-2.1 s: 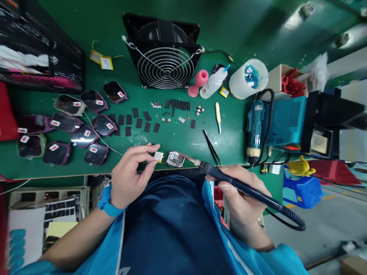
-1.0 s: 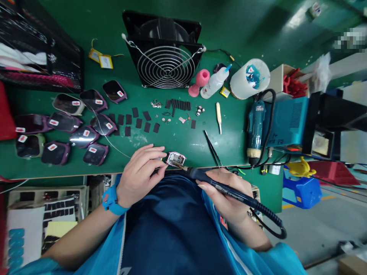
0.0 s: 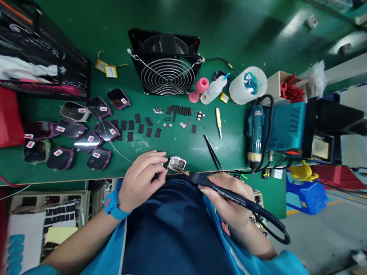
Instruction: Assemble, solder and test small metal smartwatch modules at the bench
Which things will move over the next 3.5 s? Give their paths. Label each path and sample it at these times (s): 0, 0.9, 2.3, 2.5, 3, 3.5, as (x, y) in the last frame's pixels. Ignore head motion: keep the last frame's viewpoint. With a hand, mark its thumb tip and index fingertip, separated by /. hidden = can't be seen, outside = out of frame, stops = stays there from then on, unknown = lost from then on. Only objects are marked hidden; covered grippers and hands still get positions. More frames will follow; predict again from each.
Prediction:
black soldering iron: (224, 192) (227, 189) (232, 143) (203, 164) (212, 157) (204, 159)
black tweezers: (213, 154) (213, 154) (209, 153) (175, 185) (116, 155) (142, 163)
thin solder wire: (110, 143) (104, 144) (76, 144) stops
left hand: (164, 169)/(165, 174) (161, 167)/(165, 171) (140, 166)/(147, 164) (173, 184)/(180, 178) (140, 150)/(141, 152) (167, 166)/(166, 166)
right hand: (201, 185)/(201, 187) (206, 185)/(208, 183) (212, 159)/(211, 166) (188, 187)/(193, 197) (193, 175)/(199, 183) (187, 177)/(191, 186)

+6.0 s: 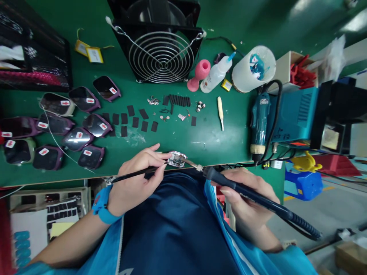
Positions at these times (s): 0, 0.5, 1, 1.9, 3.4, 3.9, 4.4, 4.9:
black soldering iron: hidden (228, 192) (226, 190) (236, 191) hidden (245, 184) (243, 188) (232, 190)
black tweezers: (138, 173) (139, 174) (139, 174) (140, 173) (140, 172) (137, 172) (140, 172) (147, 174)

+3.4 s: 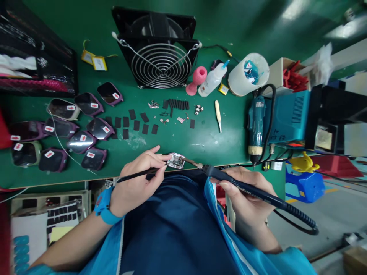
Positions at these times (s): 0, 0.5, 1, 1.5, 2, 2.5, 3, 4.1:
black soldering iron: hidden (249, 184) (246, 187) (232, 189) (225, 187) (233, 188) (227, 187) (227, 187)

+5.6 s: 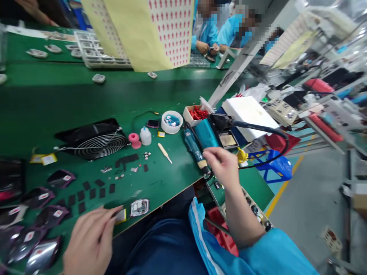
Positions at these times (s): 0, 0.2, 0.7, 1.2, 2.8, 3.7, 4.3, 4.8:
black tweezers: (115, 215) (149, 211) (167, 176) (174, 175) stops
red multimeter probe: hidden hidden hidden hidden hidden (155, 252) (151, 265) outside
left hand: (116, 220)/(126, 209) (135, 218)/(141, 212) (126, 222)/(128, 222) (123, 224)/(121, 229) unknown
right hand: (203, 152)/(202, 153) (152, 212)/(150, 204) (159, 200)/(156, 194) (134, 219)/(132, 216) (121, 271)/outside outside unknown

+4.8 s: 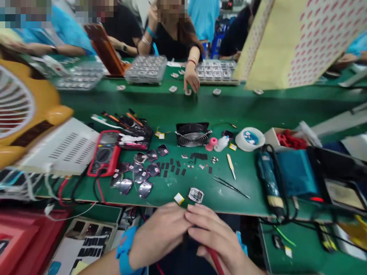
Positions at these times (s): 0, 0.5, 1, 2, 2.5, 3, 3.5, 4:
red multimeter probe: (213, 258) (230, 210) (221, 200) (221, 201) (220, 200) (220, 201) (220, 202) (219, 204)
black multimeter probe: hidden (155, 189) (175, 194) (176, 192) (176, 194) (175, 194) (176, 196) (175, 197)
right hand: (202, 255)/(190, 233) (221, 201)/(219, 199) (205, 197)/(204, 196) (206, 197)/(205, 199) (206, 197)/(205, 200) (206, 197)/(205, 200) (206, 199)/(204, 200) (205, 199)/(203, 202)

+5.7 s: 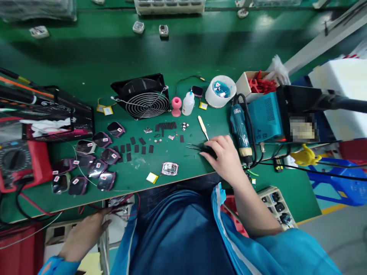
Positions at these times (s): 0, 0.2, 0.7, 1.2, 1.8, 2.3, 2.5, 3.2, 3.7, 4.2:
black tweezers: (203, 149) (202, 150) (220, 155) (227, 162) (196, 183) (196, 185) (198, 180) (215, 155) (206, 152) (215, 155)
open smartwatch module: (170, 169) (170, 169) (172, 170) (173, 171) (173, 172) (173, 172) (173, 172) (173, 171) (163, 177) (180, 187)
small yellow-edged battery: (152, 178) (152, 178) (155, 177) (158, 177) hidden hidden hidden hidden (158, 197) (170, 205)
right hand: (201, 152)/(201, 148) (203, 150)/(205, 154) (220, 156)/(219, 157) (219, 161)/(218, 163) (182, 182)/(176, 182) (181, 183)/(175, 182) (183, 180)/(178, 180) (199, 156)/(197, 158) (200, 155)/(207, 163) (183, 190)/(179, 181)

